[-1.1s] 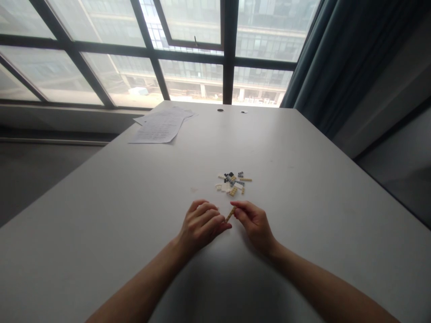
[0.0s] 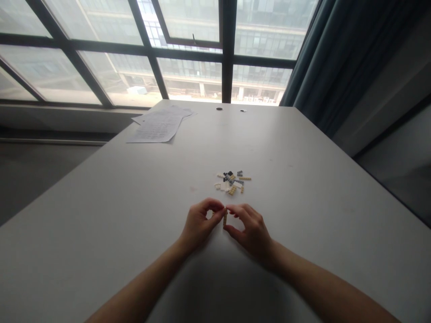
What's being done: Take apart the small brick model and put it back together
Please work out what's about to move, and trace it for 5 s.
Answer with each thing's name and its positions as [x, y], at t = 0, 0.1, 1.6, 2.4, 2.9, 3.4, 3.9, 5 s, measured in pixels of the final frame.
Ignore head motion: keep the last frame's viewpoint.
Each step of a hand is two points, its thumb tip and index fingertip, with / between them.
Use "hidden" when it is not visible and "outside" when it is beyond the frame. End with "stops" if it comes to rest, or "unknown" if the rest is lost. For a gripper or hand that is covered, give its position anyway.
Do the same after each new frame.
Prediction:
short tan brick: [242, 189] [242, 189] [242, 189] [242, 189] [245, 194] [241, 202] [236, 213] [230, 217]
left hand: [226, 211]/[223, 210] [225, 210]/[223, 210] [215, 224]/[216, 207] [215, 222]/[217, 202] [216, 211]/[216, 205] [225, 221]/[229, 219] [226, 221]/[232, 216] [224, 218]/[228, 215]
right hand: [227, 225]/[225, 210] [227, 225]/[225, 211] [218, 224]/[220, 207] [242, 198]/[242, 187] [248, 196]/[244, 196] [252, 199]/[247, 200] [237, 210]/[236, 210] [233, 216]/[230, 220]

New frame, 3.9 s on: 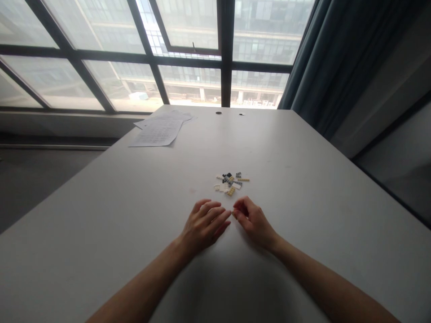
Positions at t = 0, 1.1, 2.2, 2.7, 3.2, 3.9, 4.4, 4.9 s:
short tan brick: [234, 213] [228, 216] [228, 217] [228, 220] [228, 220] stops
left hand: [226, 222]/[231, 216] [223, 218]/[227, 215] [227, 224]/[227, 222] [227, 226]/[226, 224] [228, 225]/[228, 221] [221, 222]/[227, 220] [210, 211]/[218, 204] [217, 217]/[224, 211]
right hand: [236, 211]/[235, 210] [232, 216]/[229, 220] [227, 224]/[225, 218] [227, 225]/[225, 224] [231, 218]/[228, 231] [228, 223]/[225, 217] [228, 221]/[226, 215] [228, 221]/[226, 213]

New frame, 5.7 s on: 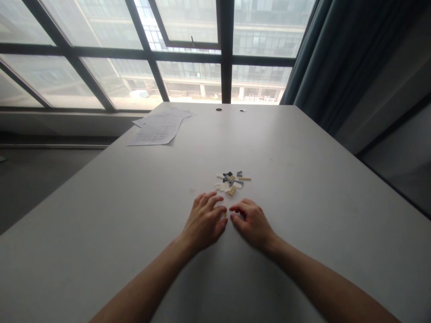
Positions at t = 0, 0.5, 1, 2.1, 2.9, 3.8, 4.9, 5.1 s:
long tan brick: [246, 179] [246, 179] [246, 179] [246, 179] [246, 179] [224, 207] stops
left hand: [225, 218]/[227, 213] [224, 219]/[228, 205] [222, 215]/[226, 209] [203, 198]/[204, 195] [204, 198]/[206, 197] [221, 213]/[223, 201] [220, 212]/[221, 214] [220, 212]/[221, 212]
right hand: [233, 215]/[229, 211] [235, 214]/[230, 210] [234, 215]/[230, 212] [246, 200]/[242, 195] [251, 180]/[249, 181] [227, 217]/[232, 212] [235, 205]/[235, 210] [234, 207]/[235, 209]

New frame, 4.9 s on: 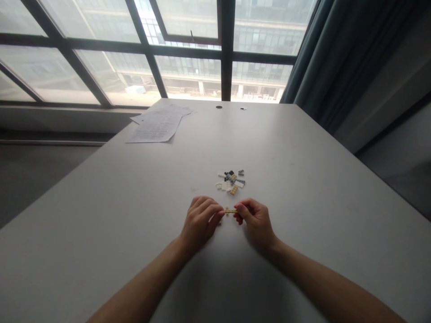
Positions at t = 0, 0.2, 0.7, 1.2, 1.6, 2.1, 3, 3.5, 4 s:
long tan brick: [230, 212] [229, 209] [231, 209] [229, 210] [229, 211] [229, 211] [212, 216] stops
left hand: [222, 212]/[223, 213] [222, 212]/[223, 211] [225, 214]/[225, 213] [223, 213]/[224, 210] [224, 222]/[232, 206] [230, 223]/[230, 206] [210, 225]/[213, 208] [221, 223]/[222, 206] [222, 226]/[226, 208]
right hand: [237, 205]/[237, 210] [236, 207]/[237, 208] [236, 208]/[239, 200] [233, 212]/[238, 210] [227, 221]/[233, 221] [227, 219]/[231, 219] [227, 223]/[225, 210] [230, 214]/[227, 208] [231, 214]/[229, 209]

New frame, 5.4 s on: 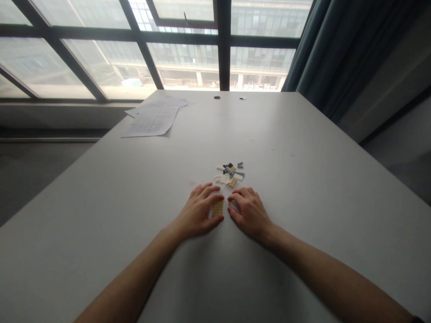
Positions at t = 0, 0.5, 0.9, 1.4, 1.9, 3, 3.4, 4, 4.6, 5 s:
left hand: [221, 217]/[224, 200] [220, 216]/[223, 199] [222, 220]/[223, 191] [224, 217]/[222, 191] [224, 209]/[225, 203] [223, 209]/[225, 204] [221, 207]/[224, 206] [220, 205]/[221, 201] [227, 212]/[226, 203] [226, 211]/[223, 203]

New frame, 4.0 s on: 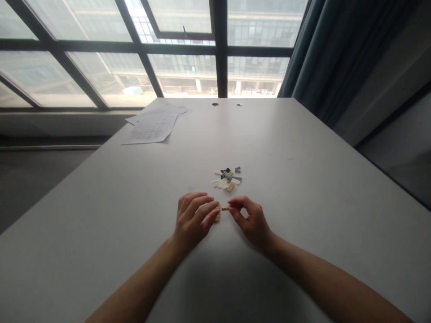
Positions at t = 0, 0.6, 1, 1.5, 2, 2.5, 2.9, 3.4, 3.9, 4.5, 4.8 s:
short tan brick: [226, 208] [226, 208] [226, 207] [226, 209] [224, 212] [224, 210] [223, 213] [224, 212] [226, 211] [225, 212] [221, 220]
left hand: [218, 211]/[218, 206] [224, 217]/[223, 209] [223, 216]/[221, 208] [224, 219]/[224, 206] [223, 219]/[225, 207] [222, 215]/[222, 208] [224, 217]/[223, 210] [223, 216]/[224, 209] [225, 216]/[225, 205] [223, 214]/[223, 207] [217, 210]/[220, 205]
right hand: [232, 210]/[229, 205] [232, 210]/[229, 206] [233, 209]/[231, 206] [229, 213]/[229, 203] [226, 218]/[225, 203] [229, 215]/[225, 206] [227, 218]/[223, 206] [229, 215]/[225, 204] [228, 210]/[224, 204] [228, 210]/[223, 211] [231, 212]/[223, 211]

